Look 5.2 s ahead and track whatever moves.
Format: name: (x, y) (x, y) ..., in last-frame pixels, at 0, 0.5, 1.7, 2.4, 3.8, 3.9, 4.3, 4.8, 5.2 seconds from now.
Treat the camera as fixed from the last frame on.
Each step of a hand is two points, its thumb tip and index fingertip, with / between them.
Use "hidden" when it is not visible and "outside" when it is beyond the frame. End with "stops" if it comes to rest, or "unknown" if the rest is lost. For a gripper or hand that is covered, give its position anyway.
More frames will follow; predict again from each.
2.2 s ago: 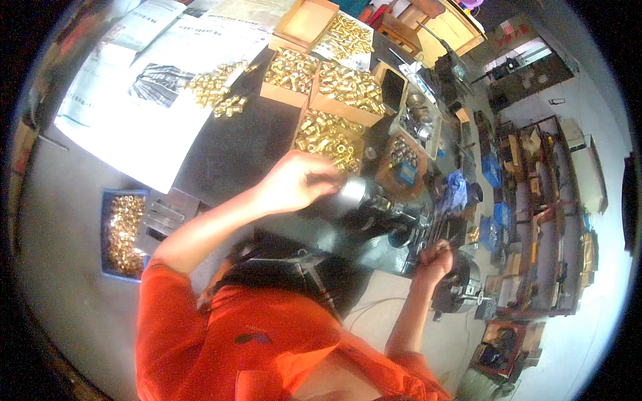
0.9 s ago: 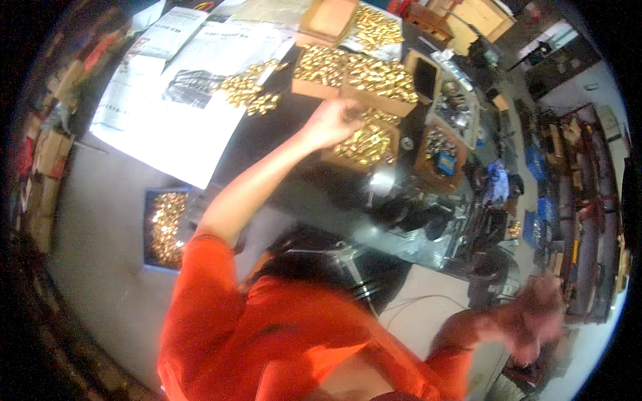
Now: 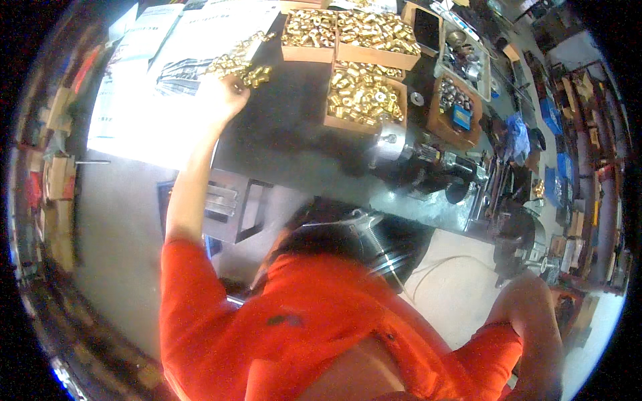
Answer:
small brass fitting: (239, 86) (363, 126) (377, 136) (377, 136) (373, 132) (371, 132) hidden hidden hidden
metal hand crank of the bench machine: (478, 204) (478, 204) (474, 207) (490, 184) (476, 165) (482, 171) (465, 190) stops
left hand: (245, 91)/(239, 85) (347, 127)/(351, 119) (369, 134)/(372, 132) (370, 124)/(357, 139) (371, 124)/(364, 136) (369, 122)/(360, 140) (364, 88)/(351, 105) (252, 77)/(245, 73) (247, 90)/(246, 87)
right hand: outside outside (504, 205)/(495, 203) (525, 172)/(520, 172) (492, 145)/(487, 145) (511, 156)/(507, 152) (483, 186)/(477, 189) (477, 185)/(474, 181) (481, 185)/(476, 187)

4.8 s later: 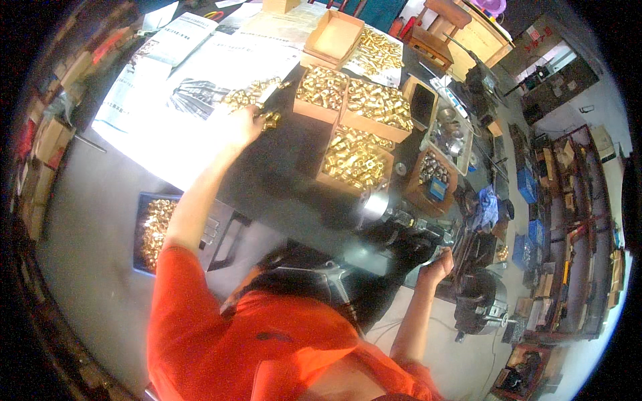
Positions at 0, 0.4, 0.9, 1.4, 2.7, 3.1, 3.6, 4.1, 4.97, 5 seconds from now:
small brass fitting: hidden hidden (284, 172) (367, 195) (367, 201) (360, 204) (358, 198) (364, 157) hidden hidden
metal hand crank of the bench machine: (437, 255) (435, 256) (431, 258) (433, 259) (452, 237) (435, 256) (453, 260) (455, 238) (432, 258) (433, 259)
left hand: (262, 118)/(257, 113) (255, 129)/(255, 126) (284, 170)/(281, 168) (359, 195)/(362, 194) (359, 204)/(366, 196) (355, 202)/(360, 197) (356, 193)/(356, 197) (363, 164)/(361, 160) (260, 130)/(257, 125) (260, 131)/(257, 126)
right hand: (444, 249)/(441, 246) (448, 250)/(443, 250) (447, 253)/(443, 253) (449, 257)/(445, 258) (463, 219)/(459, 220) (447, 245)/(442, 240) (482, 259)/(472, 262) (482, 225)/(474, 224) (447, 249)/(442, 249) (448, 250)/(443, 249)

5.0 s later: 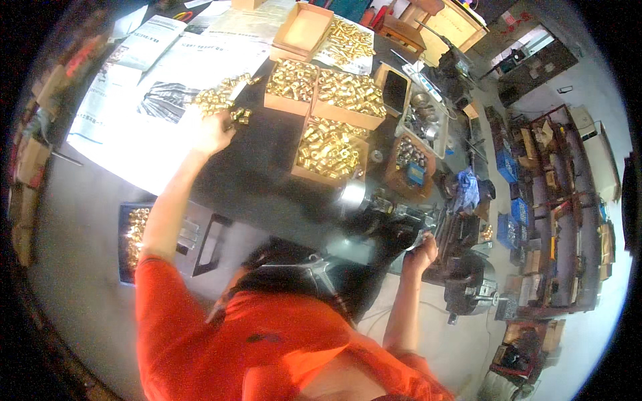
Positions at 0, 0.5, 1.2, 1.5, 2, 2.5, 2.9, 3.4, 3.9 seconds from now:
small brass fitting: hidden (332, 187) (338, 188) (344, 190) (342, 189) (331, 187) (342, 141) hidden hidden
metal hand crank of the bench machine: (417, 244) (420, 245) (440, 233) (431, 226) (427, 227) (414, 247) (437, 230) (418, 238) (417, 244)
left hand: (232, 129)/(228, 124) (327, 193)/(333, 186) (328, 193)/(336, 184) (335, 195)/(342, 181) (338, 190)/(337, 188) (326, 186)/(320, 194) (342, 143)/(339, 142) (254, 124)/(245, 115) (316, 178)/(318, 173)
right hand: (431, 234)/(426, 234) (433, 236)/(427, 237) (468, 218)/(463, 223) (438, 209)/(433, 208) (434, 210)/(430, 208) (435, 240)/(427, 244) (465, 224)/(459, 223) (429, 228)/(424, 229) (431, 237)/(426, 239)

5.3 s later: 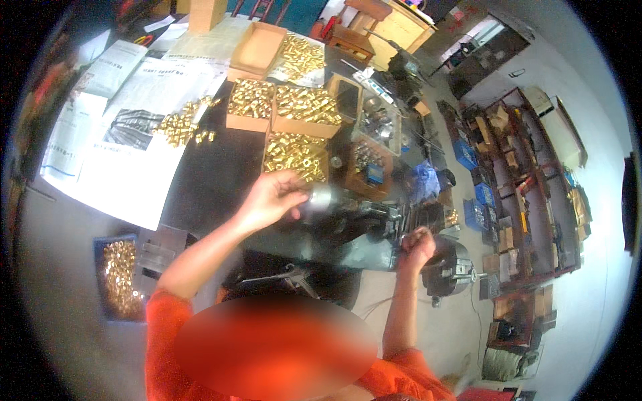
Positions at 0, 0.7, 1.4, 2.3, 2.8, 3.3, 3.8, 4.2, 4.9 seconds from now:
metal hand crank of the bench machine: (402, 235) (392, 225) (383, 242) (388, 231) (384, 240) (385, 239) (395, 246) (405, 232) (389, 238)
left hand: (305, 197)/(305, 194) (304, 194)/(304, 191) (296, 190)/(295, 189) (202, 130)/(192, 134) (200, 155)/(196, 152) (300, 197)/(303, 190) (301, 196)/(304, 191) (299, 198)/(304, 193) (302, 203)/(303, 192)
right hand: (426, 229)/(418, 233) (392, 213)/(387, 210) (400, 230)/(395, 235) (396, 217)/(390, 216) (398, 228)/(392, 231) (401, 231)/(396, 233) (415, 239)/(409, 239) (430, 223)/(424, 226) (399, 230)/(393, 229)

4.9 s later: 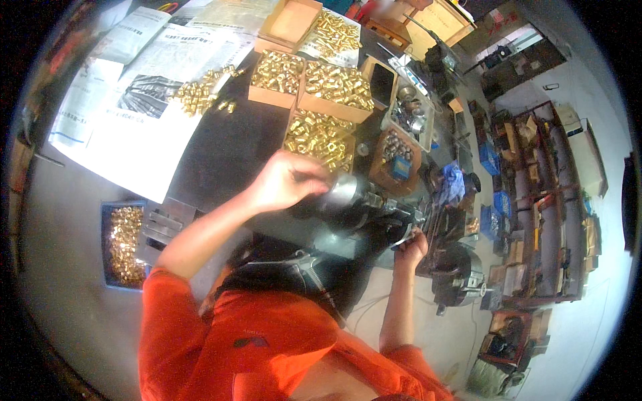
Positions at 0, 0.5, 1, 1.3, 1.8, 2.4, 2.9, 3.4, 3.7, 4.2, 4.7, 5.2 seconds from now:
small brass fitting: (329, 185) (325, 181) (315, 161) hidden hidden hidden hidden hidden hidden hidden hidden hidden
metal hand crank of the bench machine: (406, 237) (421, 213) (411, 223) (423, 231) (404, 231) (404, 237) (402, 239) (426, 222) (427, 217) (425, 218) (403, 240) (416, 242)
left hand: (322, 191)/(324, 179) (316, 183)/(321, 175) (311, 161)/(312, 156) (331, 132)/(330, 122) (231, 106)/(231, 99) (247, 133)/(243, 129) (324, 181)/(328, 177) (323, 181)/(327, 179) (324, 176)/(321, 184) (322, 178)/(321, 184) (321, 186)/(327, 176) (323, 184)/(326, 177)
right hand: (417, 230)/(411, 228) (447, 198)/(443, 196) (417, 209)/(414, 207) (456, 224)/(449, 230) (415, 217)/(409, 214) (417, 228)/(411, 228) (420, 233)/(415, 235) (456, 208)/(451, 208) (455, 200)/(449, 199) (456, 199)/(449, 201) (424, 234)/(417, 235) (443, 238)/(435, 241)

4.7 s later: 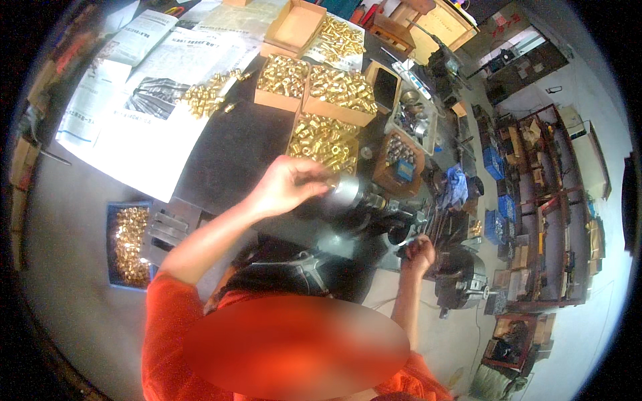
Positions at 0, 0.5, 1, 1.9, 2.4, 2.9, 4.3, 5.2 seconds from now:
small brass fitting: hidden hidden hidden hidden hidden (302, 173) (332, 185) (332, 184)
metal hand crank of the bench machine: (406, 243) (419, 244) (423, 220) (403, 241) (406, 238) (405, 242) (417, 246) (417, 217)
left hand: (324, 188)/(331, 178) (326, 186)/(329, 179) (315, 181)/(318, 178) (227, 125)/(223, 121) (232, 111)/(225, 106) (297, 174)/(302, 163) (326, 182)/(324, 182) (328, 176)/(326, 185)
right hand: (427, 236)/(420, 237) (445, 240)/(438, 244) (455, 212)/(449, 211) (418, 232)/(413, 231) (420, 231)/(414, 232) (420, 232)/(416, 233) (446, 241)/(436, 242) (416, 204)/(413, 202)

